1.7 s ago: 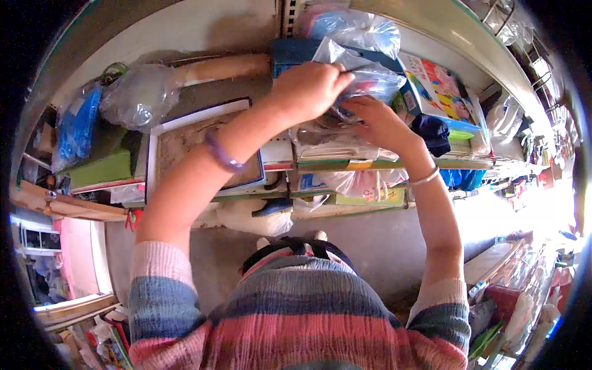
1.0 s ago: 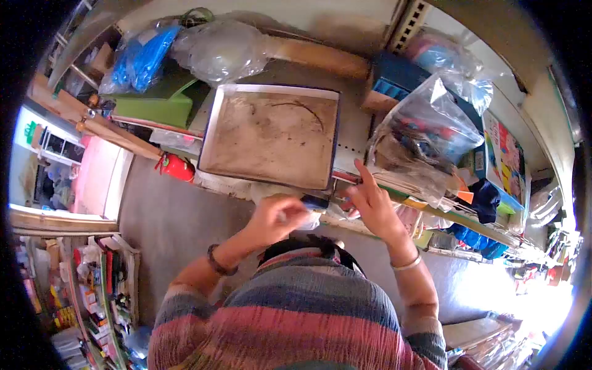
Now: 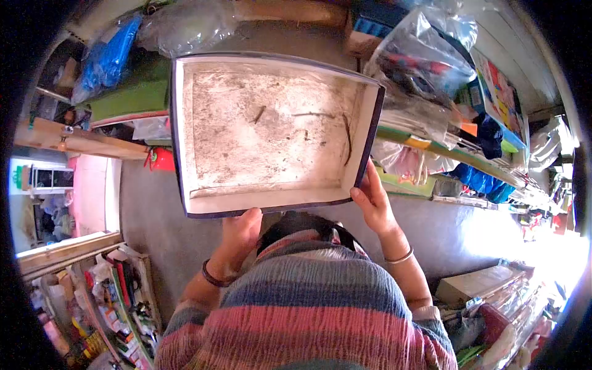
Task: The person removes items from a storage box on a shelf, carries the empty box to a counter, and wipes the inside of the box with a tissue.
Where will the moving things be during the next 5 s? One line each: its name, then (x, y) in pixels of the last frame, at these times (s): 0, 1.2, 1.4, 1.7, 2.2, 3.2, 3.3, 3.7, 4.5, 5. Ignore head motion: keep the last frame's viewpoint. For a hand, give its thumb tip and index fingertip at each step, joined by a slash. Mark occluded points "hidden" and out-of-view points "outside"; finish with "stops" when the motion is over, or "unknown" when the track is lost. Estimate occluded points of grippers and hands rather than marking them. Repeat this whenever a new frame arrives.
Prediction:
shallow navy cardboard box with dusty white interior: (274, 135) (293, 155) (298, 148) (306, 144) (372, 171) (445, 221) (444, 221) (448, 223) (442, 224) (438, 231)
left hand: (257, 212)/(259, 203) (291, 252)/(284, 240) (293, 243)/(289, 231) (286, 235)/(275, 213) (308, 205)/(313, 178) (395, 212)/(396, 191) (396, 210)/(396, 191) (397, 194)/(399, 195) (399, 195)/(397, 197) (386, 198)/(385, 201)
right hand: (353, 192)/(367, 156) (381, 203)/(379, 172) (380, 206)/(375, 178) (374, 213)/(371, 188) (405, 231)/(401, 219) (461, 261)/(470, 253) (461, 262)/(469, 254) (462, 265)/(471, 258) (459, 260)/(464, 258) (453, 269)/(462, 255)

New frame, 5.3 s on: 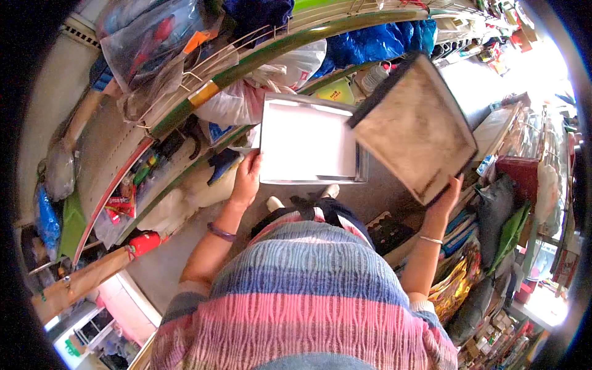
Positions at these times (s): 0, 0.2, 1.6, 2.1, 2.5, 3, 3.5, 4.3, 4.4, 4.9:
shallow navy cardboard box with dusty white interior: (413, 128) (440, 139) hidden (471, 140) (492, 118) (500, 97) (514, 84) (526, 71) (526, 69) hidden
light blue shoebox lid with silver-edged interior: (310, 141) (312, 138) (434, 136) (452, 94) (469, 75) (498, 80) (498, 76) (516, 59) (516, 58) (519, 62)
left hand: (259, 157)/(262, 152) (248, 156)/(253, 150) (402, 106)/(397, 118) (422, 69)/(422, 76) (448, 53)/(447, 59) (485, 62)/(485, 65) (485, 55)/(485, 58) (511, 49)/(511, 51) stops
right hand: (451, 177)/(454, 163) (466, 189)/(471, 176) (444, 165)/(445, 158) (476, 146)/(477, 147) (500, 136)/(500, 139) (509, 109)/(510, 112) (516, 86)/(516, 88) (526, 75)/(527, 71) (525, 72)/(527, 69) (529, 70)/(530, 68)

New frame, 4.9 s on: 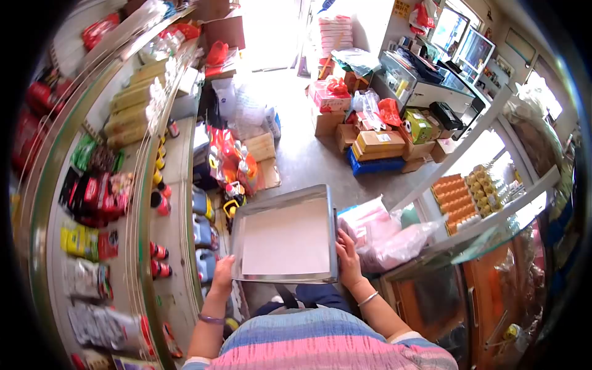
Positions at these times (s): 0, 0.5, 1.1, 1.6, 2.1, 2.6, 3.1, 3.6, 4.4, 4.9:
shallow navy cardboard box with dusty white interior: hidden hidden hidden hidden (473, 130) (488, 129) (499, 139) (501, 137) (493, 129) (479, 122)
light blue shoebox lid with silver-edged interior: (284, 236) (326, 136) (375, 98) (432, 112) (464, 119) (481, 122) (489, 114) (492, 109) (479, 107) (479, 109)
left hand: (231, 258)/(234, 254) (288, 129)/(290, 132) (350, 82)/(349, 88) (416, 95)/(417, 98) (449, 105)/(449, 108) (470, 113)/(468, 115) (488, 120)/(487, 123) (494, 117)/(495, 123) (484, 113)/(485, 117) (486, 115)/(486, 119)
right hand: (337, 255)/(331, 241) (359, 148)/(360, 138) (394, 106)/(397, 99) (441, 128)/(445, 122) (473, 133)/(477, 128) (493, 135)/(495, 132) (505, 148)/(507, 146) (508, 144)/(510, 142) (497, 134)/(497, 131) (479, 122)/(480, 124)

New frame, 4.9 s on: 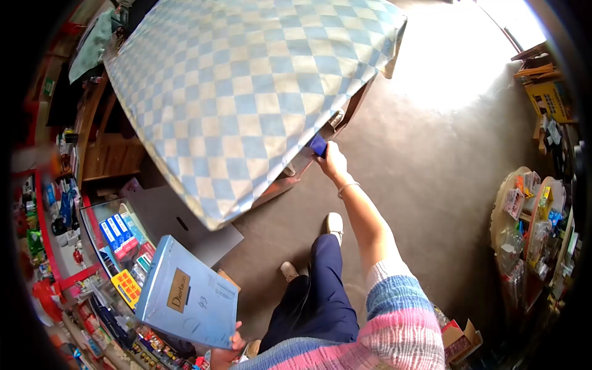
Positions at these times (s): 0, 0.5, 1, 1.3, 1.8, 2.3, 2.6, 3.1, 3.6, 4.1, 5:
shallow navy cardboard box with dusty white interior: (317, 144) hidden hidden hidden hidden (348, 215) (317, 291) (205, 359) (176, 369) (121, 304) (106, 292)
light blue shoebox lid with silver-edged interior: (189, 294) (197, 298) (193, 292) (190, 294) (196, 302) (206, 326) (213, 350) outside outside (145, 350) (108, 313)
left hand: (218, 328)/(237, 325) (226, 321)/(243, 317) (225, 323)/(240, 317) (222, 323)/(235, 316) (225, 333)/(239, 325) (234, 355)/(241, 347) outside/(244, 366) outside outside outside/(169, 369) (95, 331)/(100, 331)
right hand: (313, 157)/(327, 148) (309, 150)/(312, 155) (312, 150)/(312, 155) (314, 152)/(314, 155) (325, 143)/(317, 142) (359, 212)/(362, 224) (337, 292)/(351, 287) outside outside (125, 322)/(116, 325) (59, 108)/(54, 102)

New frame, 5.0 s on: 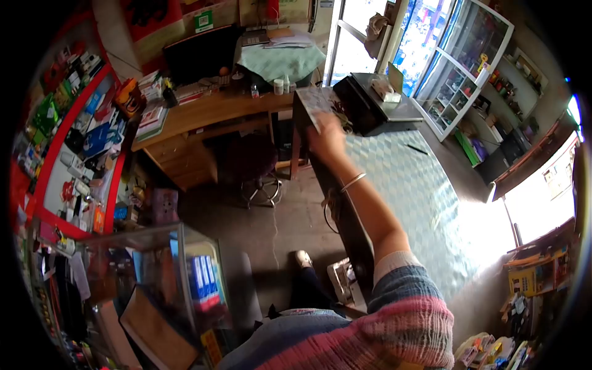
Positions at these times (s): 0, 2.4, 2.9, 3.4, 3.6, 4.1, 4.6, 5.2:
shallow navy cardboard box with dusty white interior: (159, 331) (159, 331) (159, 331) (159, 331) (155, 331) (157, 324) (155, 324) (169, 310)
white tissue: (382, 85) (386, 57) (262, 101) (153, 259) (114, 345) (157, 354) (115, 336) (106, 338)
left hand: (116, 367)/(119, 366) (202, 134)/(196, 131) (261, 135)/(270, 127) (177, 300)/(155, 300) (184, 353)/(165, 356) (190, 357)/(178, 360) (182, 356)/(172, 359) (159, 367)/(151, 368)
right hand: (309, 131)/(312, 115) (391, 58)/(392, 51) (281, 138)/(268, 125) (169, 233)/(159, 235) (132, 310)/(125, 314) (158, 333)/(156, 336) (136, 323)/(135, 325) (126, 318)/(120, 316)

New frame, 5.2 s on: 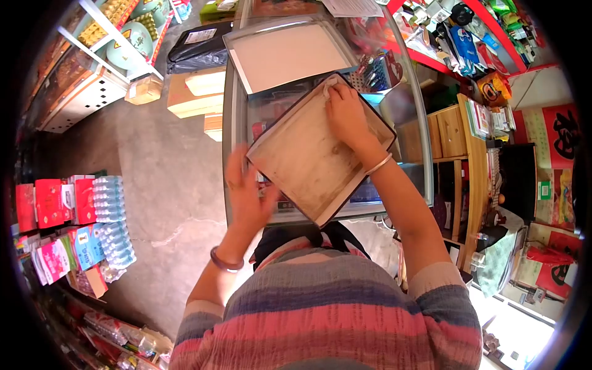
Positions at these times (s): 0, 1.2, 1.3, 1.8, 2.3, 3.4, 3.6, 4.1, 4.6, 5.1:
shallow navy cardboard box with dusty white interior: (320, 150) (356, 166) (353, 176) (345, 180) (343, 184) stops
white tissue: (330, 85) (298, 175) (294, 162) (333, 219) (342, 211) (322, 169) (330, 230) hidden hidden hidden
left hand: (274, 174)/(269, 156) (295, 137)/(290, 118) (294, 158)/(290, 141) (283, 151)/(289, 137) (284, 150)/(290, 138) (307, 124)/(314, 117) stops
right hand: (329, 102)/(329, 90) (302, 175)/(296, 168) (299, 167)/(294, 159) (334, 214)/(323, 212) (342, 205)/(339, 205) (322, 177)/(317, 174) (330, 221)/(326, 219) (320, 201)/(320, 197) (323, 201)/(321, 197) (319, 140)/(316, 136)

